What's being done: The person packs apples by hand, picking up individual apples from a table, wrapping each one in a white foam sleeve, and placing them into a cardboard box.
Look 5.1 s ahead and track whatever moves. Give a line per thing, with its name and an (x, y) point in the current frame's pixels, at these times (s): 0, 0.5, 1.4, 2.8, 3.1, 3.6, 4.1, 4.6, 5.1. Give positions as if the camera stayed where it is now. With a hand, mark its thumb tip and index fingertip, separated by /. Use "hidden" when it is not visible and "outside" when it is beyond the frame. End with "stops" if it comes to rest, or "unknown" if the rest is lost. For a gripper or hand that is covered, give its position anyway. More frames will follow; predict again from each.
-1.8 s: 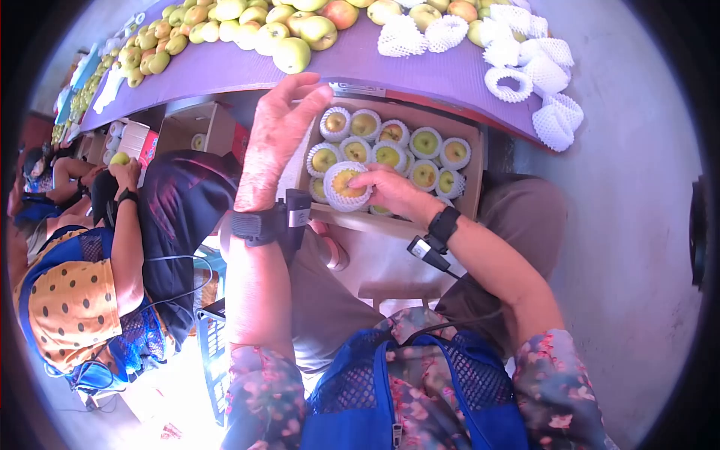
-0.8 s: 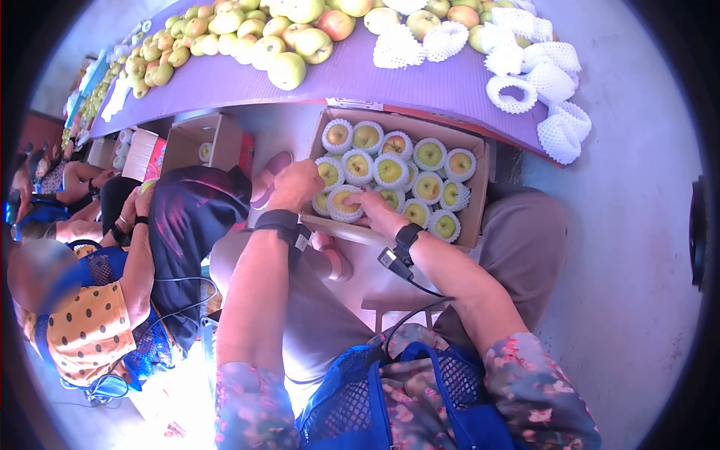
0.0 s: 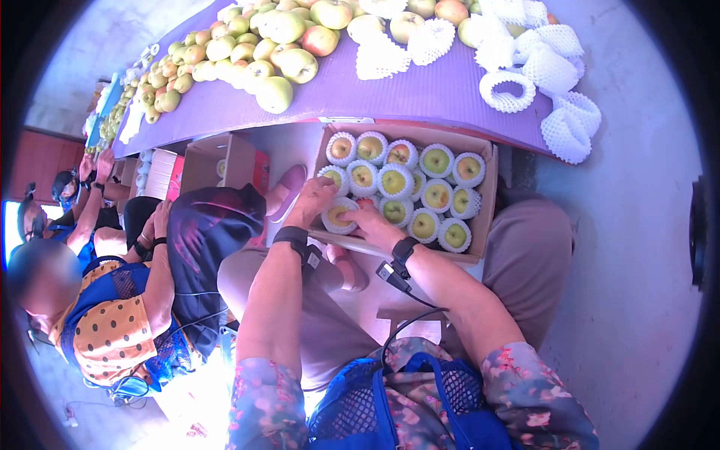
white foam net sleeve: (381, 57) (381, 57) (381, 57) (381, 57) (381, 57) (381, 57) (384, 55) (398, 61) (405, 73)
left hand: (335, 188)/(332, 185) (331, 197)/(327, 185) (338, 219)/(325, 190) (347, 153)/(339, 152) (384, 148)/(376, 144) (398, 113)/(389, 115) (393, 81)/(366, 54) (393, 70)/(384, 72) (355, 80)/(337, 49)
right hand: (340, 215)/(340, 204) (333, 217)/(344, 202) (334, 217)/(347, 205) (361, 214)/(366, 201) (388, 191)/(389, 176) (443, 121)/(452, 111) (425, 125)/(430, 114) (420, 74)/(437, 62) (420, 64)/(414, 66)

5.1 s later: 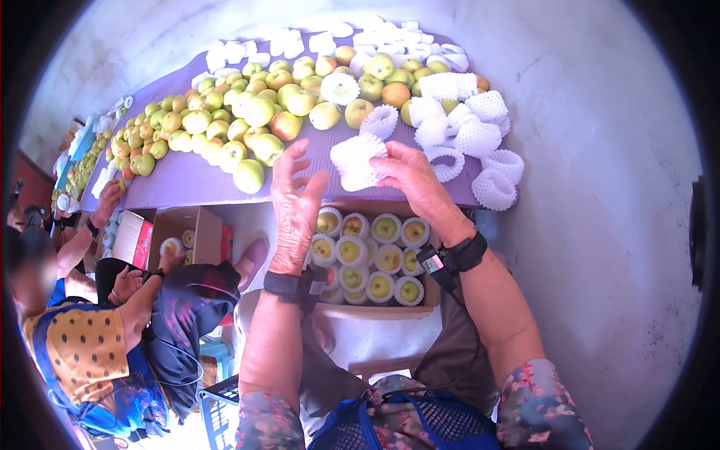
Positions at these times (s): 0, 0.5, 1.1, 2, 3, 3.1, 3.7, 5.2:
white foam net sleeve: (359, 162) (329, 197) (343, 211) (328, 231) (347, 274) (350, 278) (351, 282) (324, 189)
yellow-green apple: (249, 175) (249, 175) (249, 175) (249, 175) (249, 175) (249, 175) (244, 182) (356, 162)
left hand: (322, 173)/(308, 146) (317, 185)/(309, 177) (333, 199)/(326, 189) (317, 217)/(308, 210) (341, 259)/(333, 255) (342, 264)/(335, 259) (333, 256)/(346, 231) (310, 185)/(300, 177)
right hand: (371, 159)/(366, 159) (335, 195)/(343, 164) (344, 192)/(342, 186) (321, 218)/(319, 206) (316, 194)/(314, 179) (282, 190)/(276, 168) (248, 186)/(236, 168) (361, 182)/(353, 144)

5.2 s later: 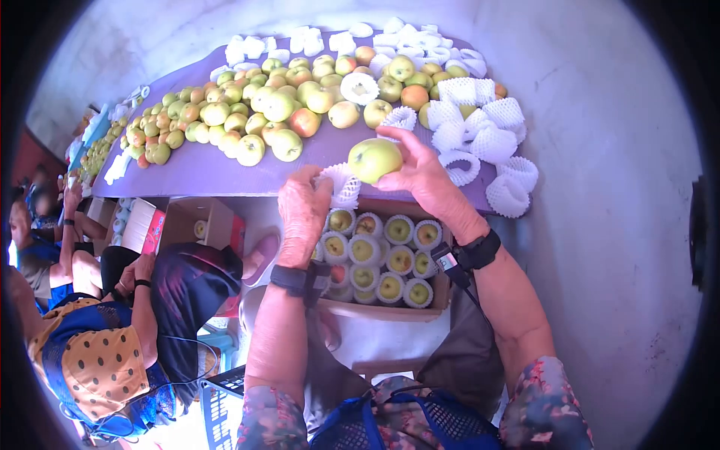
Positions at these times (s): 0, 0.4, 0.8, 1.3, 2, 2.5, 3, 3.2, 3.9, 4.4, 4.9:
white foam net sleeve: (341, 186) (354, 192) (345, 187) (350, 179) (342, 161) (343, 169) (337, 172) (339, 171) (352, 173) (348, 183) (331, 173)
yellow-green apple: (375, 160) (369, 177) (362, 186) (360, 183) (342, 170) (343, 175) (335, 177) (338, 174) (352, 177) (349, 188) (332, 175)
left hand: (327, 180)/(318, 172) (340, 175)/(332, 177) (338, 182)/(330, 182) (338, 177)/(329, 179) (341, 179)/(335, 156) (332, 178)/(333, 156) (331, 180)/(323, 162) (335, 177)/(325, 160) (322, 177)/(321, 170) (353, 195)/(328, 167) (327, 173)/(328, 162)
right hand: (379, 179)/(373, 142) (367, 196)/(370, 164) (359, 211)/(365, 171) (358, 203)/(365, 163) (353, 193)/(361, 138) (368, 167)/(358, 153) (366, 177)/(357, 164) (353, 191)/(357, 158) (352, 186)/(357, 158) (352, 206)/(350, 164) (358, 179)/(356, 160)

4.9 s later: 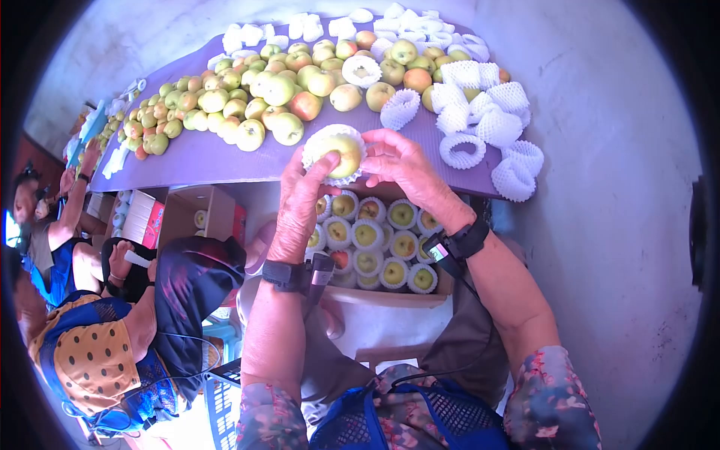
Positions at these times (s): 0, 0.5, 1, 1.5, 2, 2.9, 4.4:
white foam net sleeve: (334, 154) (345, 165) (339, 162) (338, 164) (340, 175) (341, 171) (357, 267)
yellow-green apple: (335, 156) (346, 167) (339, 164) (338, 166) (341, 177) (339, 171) (357, 267)
left hand: (330, 154)/(331, 143) (345, 163)/(345, 152) (340, 158)/(336, 151) (334, 158)/(331, 149) (335, 164)/(342, 157) (309, 166)/(322, 158) (324, 275)/(326, 270)
right hand: (363, 160)/(359, 142) (371, 149)/(360, 147) (369, 156)/(362, 150) (380, 174)/(359, 122) (343, 204)/(335, 144) (340, 204)/(343, 140) (361, 272)/(360, 255)

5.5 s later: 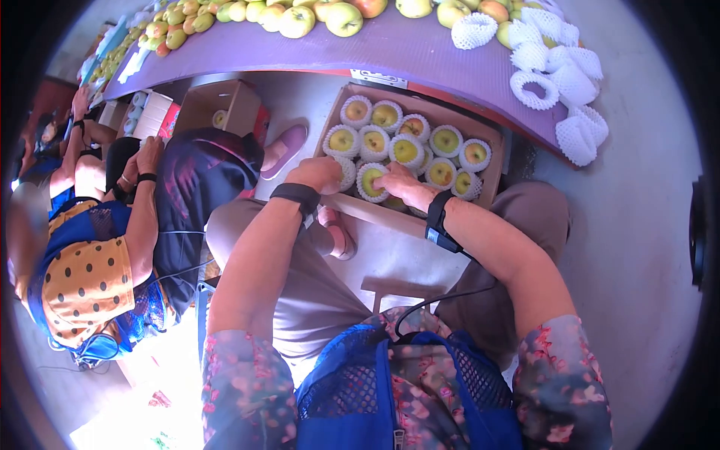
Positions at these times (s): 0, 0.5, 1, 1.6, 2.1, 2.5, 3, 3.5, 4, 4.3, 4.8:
ring-shaped white foam sleeve: (533, 89) (533, 89) (533, 89) (533, 89) (533, 89) (530, 86) (473, 57) (390, 80) (393, 96) (383, 83) (386, 88)
left hand: (330, 184)/(328, 181) (336, 183)/(334, 180) (343, 185)/(341, 182) (367, 122)/(360, 124) (409, 105)/(403, 92) (445, 104)/(440, 91) (398, 56)/(403, 61) (377, 62)/(368, 62) (379, 85)/(379, 77) (356, 67)/(356, 63) (361, 65)/(360, 53)
right hand: (372, 184)/(384, 172) (367, 188)/(377, 175) (369, 188)/(381, 172) (393, 166)/(392, 153) (480, 72)/(486, 71) (531, 95)/(529, 88) (477, 83)/(474, 64) (394, 108)/(384, 103) (405, 112)/(398, 107) (393, 111)/(395, 92) (410, 77)/(408, 68)

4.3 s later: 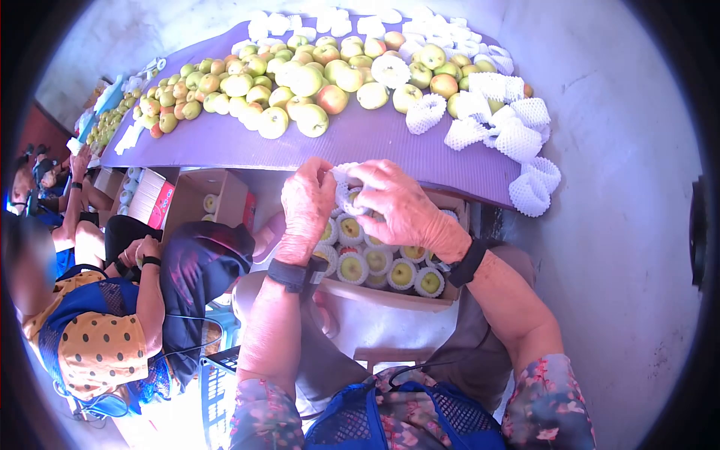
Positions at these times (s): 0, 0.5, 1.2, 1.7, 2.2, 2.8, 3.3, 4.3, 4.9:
ring-shaped white foam sleeve: (351, 188) (354, 190) (372, 195) (376, 203) (377, 209) (373, 210) (356, 231) (345, 198) (330, 168)
yellow-green apple: (312, 120) (312, 120) (312, 120) (312, 120) (312, 120) (312, 120) (312, 120) (314, 125) (384, 125)
left hand: (328, 175)/(328, 170) (331, 175)/(330, 163) (355, 187)/(347, 185) (356, 194)/(352, 190) (367, 200)/(360, 190) (360, 199)/(355, 189) (344, 220)/(341, 210) (332, 189)/(320, 183) (317, 162)/(306, 156)
right hand: (359, 217)/(360, 200) (372, 178)/(370, 169) (379, 186)/(373, 173) (376, 190)/(377, 183) (379, 195)/(376, 186) (370, 200)/(371, 191) (372, 175)/(372, 162) (321, 132)/(303, 113) (392, 127)/(382, 114)

